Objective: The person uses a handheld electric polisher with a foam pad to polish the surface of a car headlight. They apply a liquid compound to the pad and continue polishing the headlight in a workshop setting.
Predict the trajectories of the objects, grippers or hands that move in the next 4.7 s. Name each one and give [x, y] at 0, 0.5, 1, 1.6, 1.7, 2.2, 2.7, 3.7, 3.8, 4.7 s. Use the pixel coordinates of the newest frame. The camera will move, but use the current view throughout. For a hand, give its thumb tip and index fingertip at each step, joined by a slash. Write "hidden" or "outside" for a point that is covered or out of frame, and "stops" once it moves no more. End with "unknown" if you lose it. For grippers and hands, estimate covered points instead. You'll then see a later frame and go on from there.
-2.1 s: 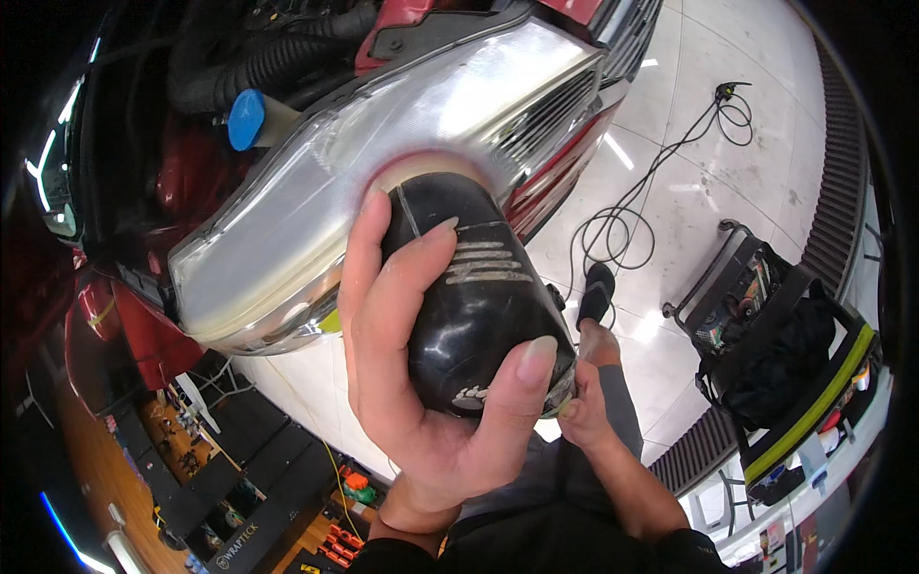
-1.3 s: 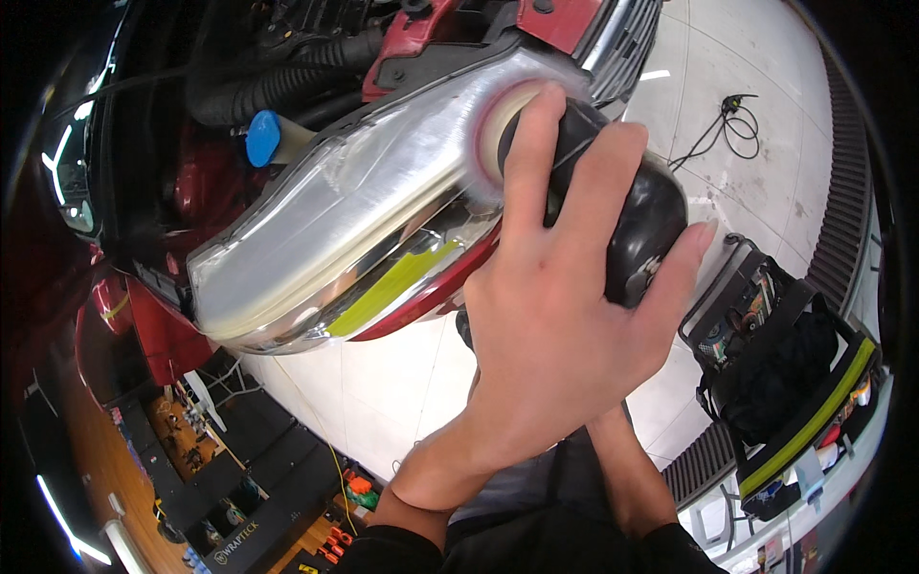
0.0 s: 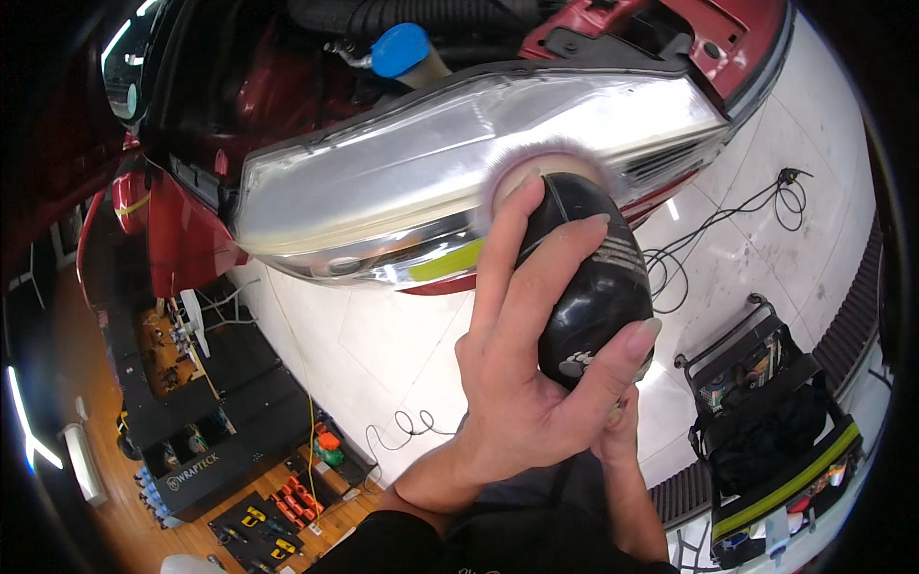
black electric polisher: [582, 280] [471, 316] [397, 321] [313, 337] [302, 330] [430, 326] [349, 314] [349, 311] [352, 314] [314, 313]
left hand: [640, 340]/[587, 221] [438, 389]/[397, 287] [338, 373]/[311, 302] [251, 333]/[244, 286] [243, 330]/[237, 286] [349, 388]/[312, 330] [271, 369]/[278, 311] [273, 363]/[272, 308] [276, 363]/[274, 309] [248, 344]/[254, 290]
right hand: [617, 419]/[586, 365] [525, 442]/[530, 380] [446, 449]/[470, 392] [360, 442]/[385, 403] [355, 438]/[381, 400] [450, 412]/[490, 369] [403, 399]/[449, 348] [394, 391]/[440, 348] [395, 391]/[440, 346] [380, 388]/[413, 344]

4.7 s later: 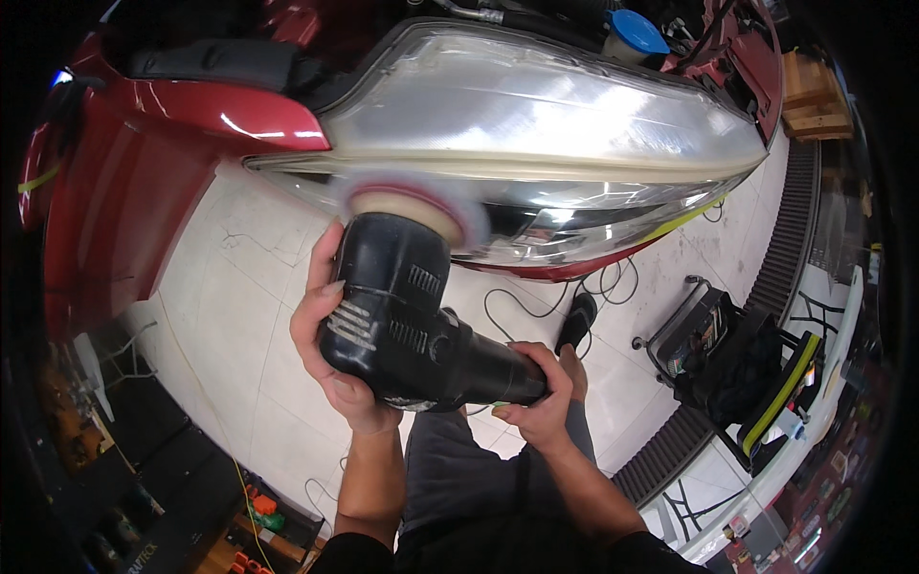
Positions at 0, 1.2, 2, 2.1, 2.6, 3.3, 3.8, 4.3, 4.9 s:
black electric polisher: [409, 316] [611, 303] [638, 296] [630, 296] [579, 311] [584, 318] [626, 306] [652, 288] [531, 321]
left hand: [339, 385]/[322, 272] [726, 313]/[677, 221] [741, 307]/[698, 225] [739, 310]/[686, 222] [708, 314]/[622, 215] [695, 300]/[629, 212] [727, 297]/[675, 218] [744, 301]/[718, 223] [619, 309]/[546, 211]
right hand: [485, 413]/[512, 347] [632, 445]/[585, 402] [640, 446]/[585, 406] [635, 450]/[579, 408] [603, 464]/[561, 413] [624, 470]/[578, 424] [648, 458]/[598, 416] [639, 443]/[597, 414] [581, 474]/[547, 422]

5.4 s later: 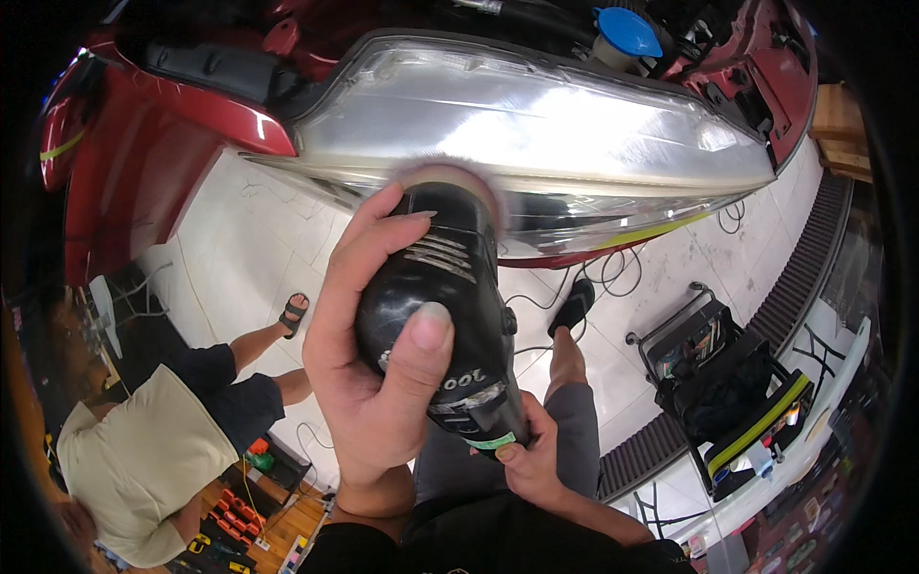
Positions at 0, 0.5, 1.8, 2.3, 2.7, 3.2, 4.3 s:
black electric polisher: [442, 301] [536, 309] [637, 290] [648, 286] [660, 277] [682, 265] [718, 232]
left hand: [444, 319]/[410, 221] [595, 324]/[555, 237] [712, 316]/[695, 243] [739, 318]/[710, 240] [751, 308]/[727, 238] [765, 303]/[746, 231] [777, 271]/[789, 223]
right hand: [497, 451]/[494, 397] [559, 442]/[533, 390] [638, 410]/[591, 368] [648, 399]/[608, 355] [656, 382]/[617, 338] [677, 359]/[628, 319] [698, 328]/[635, 288]

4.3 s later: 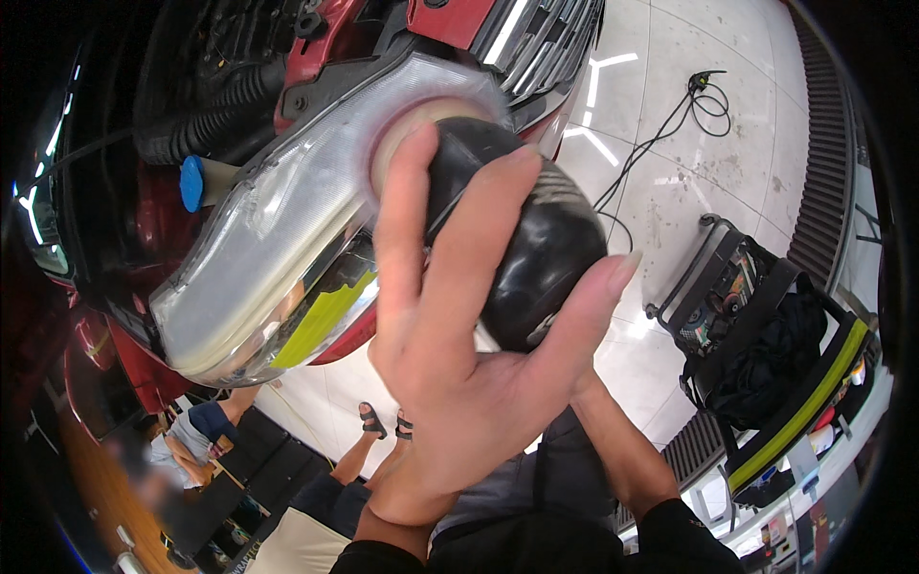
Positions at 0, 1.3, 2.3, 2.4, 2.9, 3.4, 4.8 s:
black electric polisher: [505, 230] [556, 216] [428, 321] [418, 330] [361, 357] [325, 375] [246, 418]
left hand: [593, 275]/[523, 160] [609, 270]/[566, 187] [374, 432]/[288, 356] [363, 437]/[283, 366] [298, 455]/[240, 395] [265, 453]/[226, 398] [187, 440]/[181, 397]
right hand: [572, 362]/[502, 318] [575, 328]/[524, 291] [516, 430]/[498, 375] [505, 437]/[489, 383] [452, 467]/[448, 414] [415, 486]/[417, 437] [319, 493]/[337, 452]

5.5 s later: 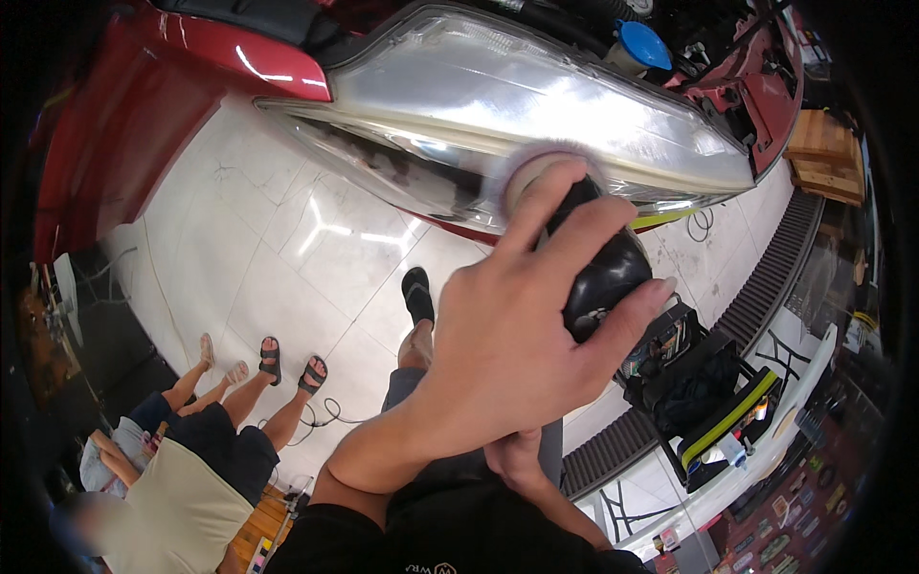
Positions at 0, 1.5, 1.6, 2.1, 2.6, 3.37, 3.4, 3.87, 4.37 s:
black electric polisher: [586, 255] [317, 222] [331, 221] [349, 220] [312, 212] [384, 221] [377, 219] [316, 213] [406, 245]
left hand: [638, 296]/[617, 217] [213, 234]/[253, 154] [225, 238]/[268, 159] [260, 246]/[279, 165] [215, 227]/[254, 156] [299, 263]/[300, 174] [290, 261]/[294, 173] [210, 236]/[258, 161] [339, 298]/[357, 201]
right hand: [530, 426]/[502, 384] [375, 343]/[422, 293] [382, 346]/[430, 296] [383, 357]/[428, 307] [353, 344]/[402, 298] [395, 359]/[436, 308] [390, 357]/[433, 305] [365, 340]/[415, 292] [434, 371]/[471, 313]

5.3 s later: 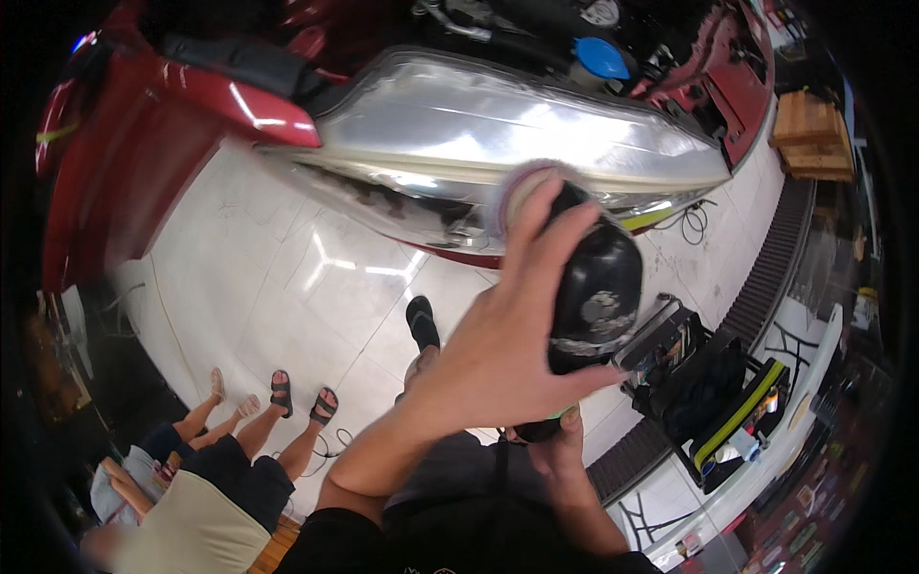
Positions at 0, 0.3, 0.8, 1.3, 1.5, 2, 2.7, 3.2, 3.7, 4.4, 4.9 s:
black electric polisher: [582, 287] [520, 289] [580, 281] [646, 262] [685, 252] [718, 325] [528, 552] outside [678, 563] [748, 492] [719, 485]
left hand: [601, 362]/[578, 204] [576, 384]/[502, 204] [656, 386]/[630, 213] [708, 286]/[693, 212] [729, 269]/[732, 210] [747, 327]/[726, 265] [454, 563]/[503, 530] outside/[510, 568] outside/[670, 544] [744, 513]/[739, 485] [726, 496]/[714, 476]
right hand: [569, 418]/[526, 392] [552, 411]/[522, 377] [593, 399]/[562, 366] [647, 357]/[616, 338] [680, 338]/[634, 329] [699, 402]/[703, 378] unknown

